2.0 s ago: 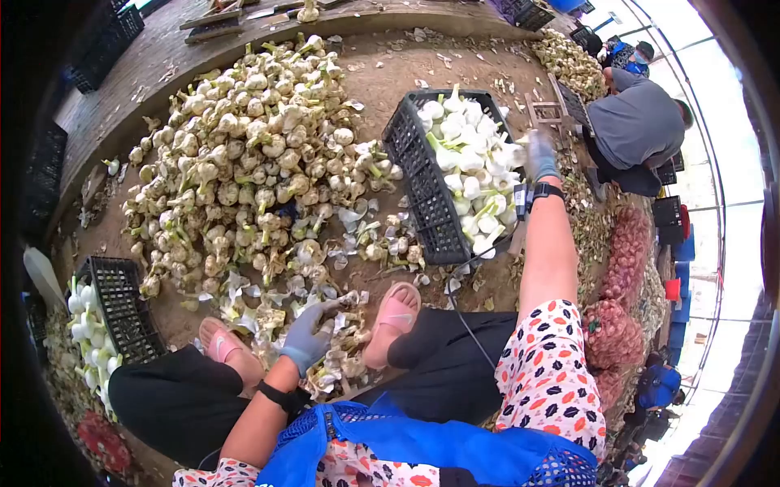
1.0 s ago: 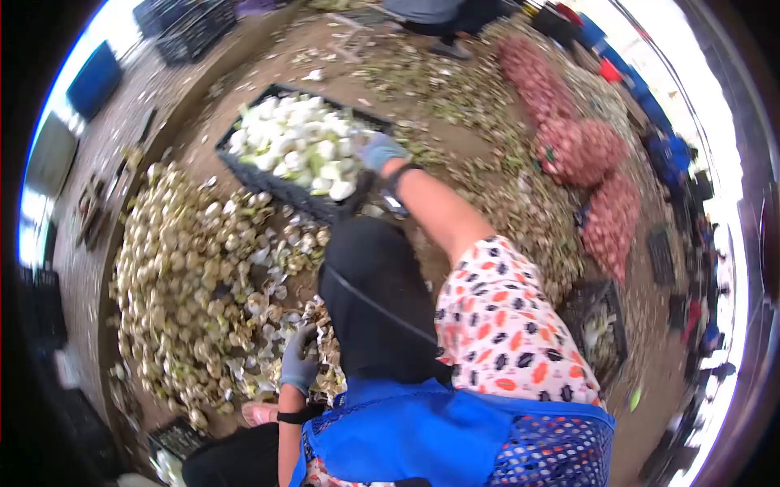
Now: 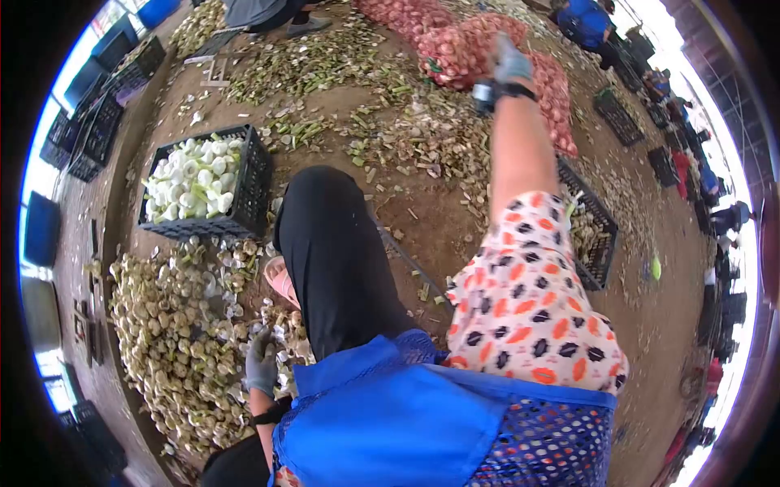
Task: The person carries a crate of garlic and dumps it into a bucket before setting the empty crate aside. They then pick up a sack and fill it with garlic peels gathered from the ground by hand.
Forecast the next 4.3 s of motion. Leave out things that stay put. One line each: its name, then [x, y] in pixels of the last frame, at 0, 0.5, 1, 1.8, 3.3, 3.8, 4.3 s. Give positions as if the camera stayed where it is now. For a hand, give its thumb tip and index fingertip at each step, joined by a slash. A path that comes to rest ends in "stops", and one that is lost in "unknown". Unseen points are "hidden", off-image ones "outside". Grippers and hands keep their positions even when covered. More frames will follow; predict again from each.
small knife: [497, 51] [553, 200] [546, 192] hidden hidden hidden hidden
left hand: [271, 345]/[268, 330] [273, 340]/[273, 325] [275, 341]/[275, 327] [200, 378]/[189, 359] [130, 361]/[137, 348] [83, 304]/[96, 302] [93, 227]/[106, 226]
right hand: [501, 32]/[491, 40] [545, 216]/[556, 212] [535, 216]/[545, 210] [340, 127]/[335, 113] [181, 292]/[190, 295] [278, 201]/[297, 206] [237, 167]/[254, 176]

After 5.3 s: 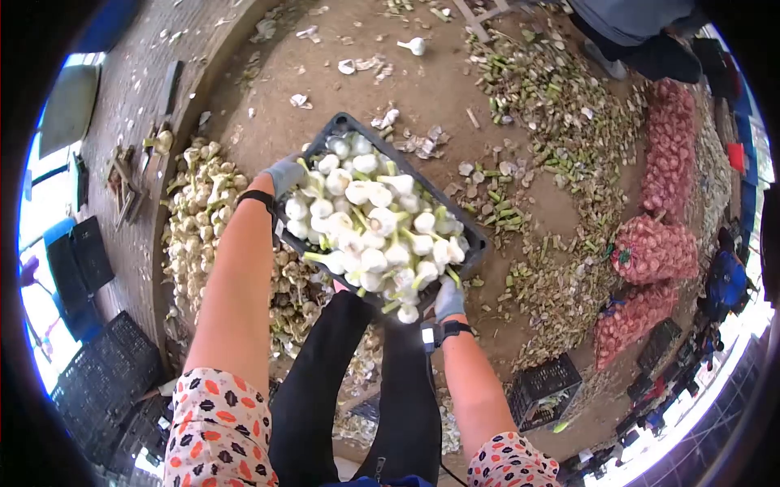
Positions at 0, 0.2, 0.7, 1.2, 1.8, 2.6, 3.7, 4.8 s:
black plastic crate of peeled garlic: [378, 219] [391, 248] [430, 464] hidden hidden hidden hidden hidden
left hand: [304, 183]/[312, 166] [307, 235]/[315, 204] [219, 486]/[210, 436] unknown
right hand: [442, 270]/[440, 263] [473, 286]/[466, 278] [582, 475]/[573, 453] unknown

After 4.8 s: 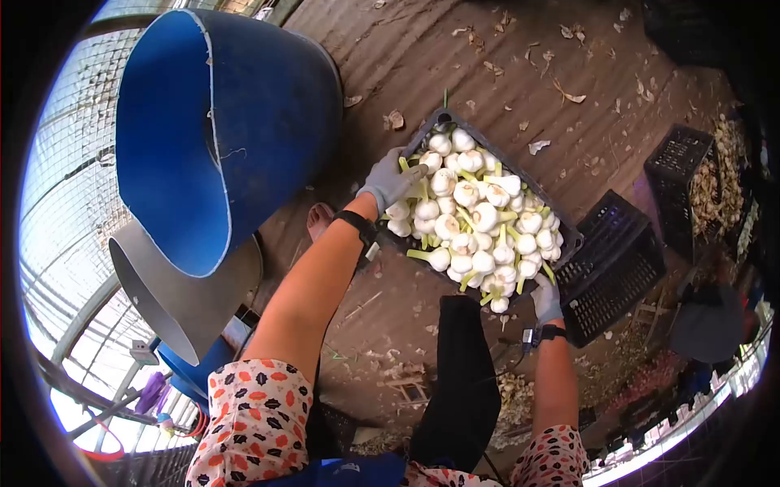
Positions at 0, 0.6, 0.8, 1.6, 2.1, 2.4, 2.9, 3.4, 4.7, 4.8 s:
blue plastic half-barrel tub: [219, 134] [219, 134] [219, 134] [261, 166] [246, 156] stops
left hand: [426, 170]/[405, 156] [228, 185]/[218, 163] [244, 180]/[247, 175] [300, 268]/[294, 260] [312, 274]/[314, 271] [450, 409]/[455, 393] [466, 471]/[465, 455] [465, 472]/[458, 462] [466, 417]/[466, 408] [462, 417]/[463, 408]
right hand: [536, 274]/[536, 261] [521, 358]/[517, 351] [506, 383]/[503, 375] [500, 418]/[493, 411] [449, 446]/[451, 438] [450, 439]/[452, 428] [464, 467]/[460, 458] [460, 467]/[452, 464] [483, 351]/[490, 352] [473, 354]/[486, 353]

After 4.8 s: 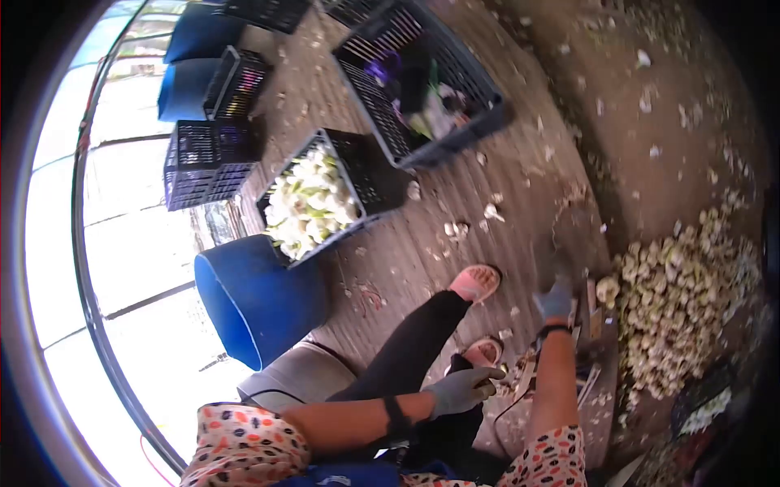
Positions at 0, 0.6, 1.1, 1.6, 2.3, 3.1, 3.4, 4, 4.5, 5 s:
rectangular grey whetstone: [551, 268] hidden hidden [215, 350] [276, 297] [284, 294] [272, 299] [208, 330] [350, 283] [502, 256]
left hand: [493, 391]/[500, 376] [377, 410]/[387, 396] [321, 414]/[326, 409] [254, 378]/[254, 369] [244, 345]/[241, 342] [245, 347]/[242, 342] [243, 347]/[240, 343] [245, 342]/[245, 340] [289, 312]/[289, 307] [304, 308]/[298, 295]
right hand: [537, 292]/[558, 274] [511, 446]/[541, 433] [402, 447]/[436, 418] [226, 360]/[231, 348] [288, 301]/[287, 288] [297, 293]/[294, 284] [281, 298]/[290, 294] [226, 331]/[233, 336] [378, 301]/[399, 301] [510, 272]/[540, 269]

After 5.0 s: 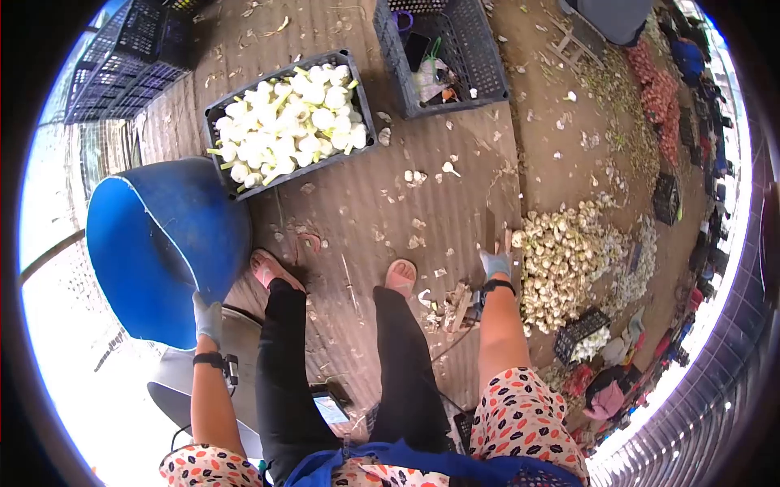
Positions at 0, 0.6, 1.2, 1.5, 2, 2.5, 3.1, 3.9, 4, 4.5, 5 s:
blue plastic half-barrel tub: [168, 250] [161, 254] [163, 254] [167, 258] [176, 273] [140, 298] [112, 317] [95, 320] [96, 320] [119, 293] [122, 318]
rectangular grey whetstone: [490, 234] [431, 236] hidden hidden hidden hidden hidden hidden hidden hidden hidden
left hand: [215, 306]/[202, 287] [204, 298]/[204, 290] [201, 300]/[204, 285] [204, 322]/[204, 304] [181, 336]/[182, 317] [118, 395]/[116, 383] [117, 398]/[105, 391] [145, 391]/[131, 387] [155, 396]/[141, 387] [105, 355]/[93, 339] [104, 376]/[102, 363]
right hand: [480, 251]/[500, 250] [344, 236]/[351, 235] [250, 223]/[259, 216] [248, 214]/[246, 201] [221, 200]/[221, 210] [201, 255]/[211, 262] [102, 303]/[112, 301] [87, 352]/[93, 354] [87, 349]/[90, 347] [124, 272]/[129, 261] [162, 285]/[172, 273]

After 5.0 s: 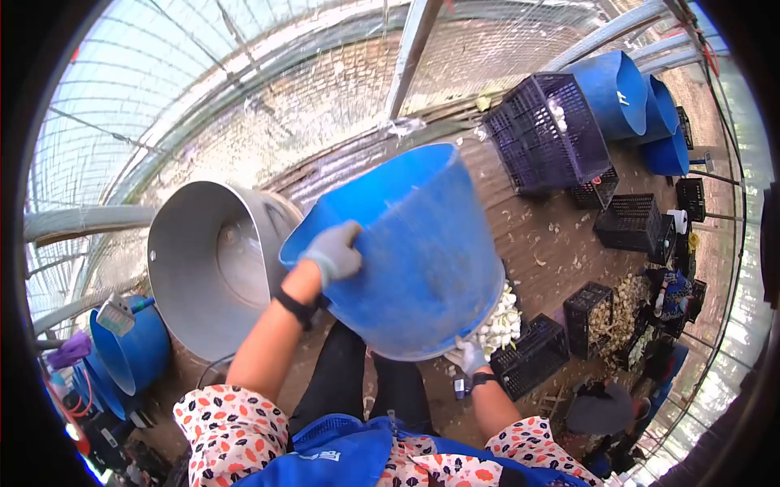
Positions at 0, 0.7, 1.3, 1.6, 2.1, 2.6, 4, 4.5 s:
blue plastic half-barrel tub: [396, 253] [416, 251] [385, 207] [380, 224] [390, 233] [379, 185] stops
left hand: [354, 250]/[360, 236] [416, 316]/[428, 303] [406, 286]/[409, 276] [411, 318]/[416, 307] [434, 326]/[428, 316] [431, 276]/[432, 258] [459, 303]/[460, 300] [427, 271]/[429, 264]
right hand: [458, 337]/[457, 333] [456, 347]/[447, 340] [437, 318]/[434, 309] [475, 376]/[472, 368] [494, 409]/[492, 404] [467, 398]/[464, 394] [508, 374]/[510, 367] [548, 363]/[548, 364]

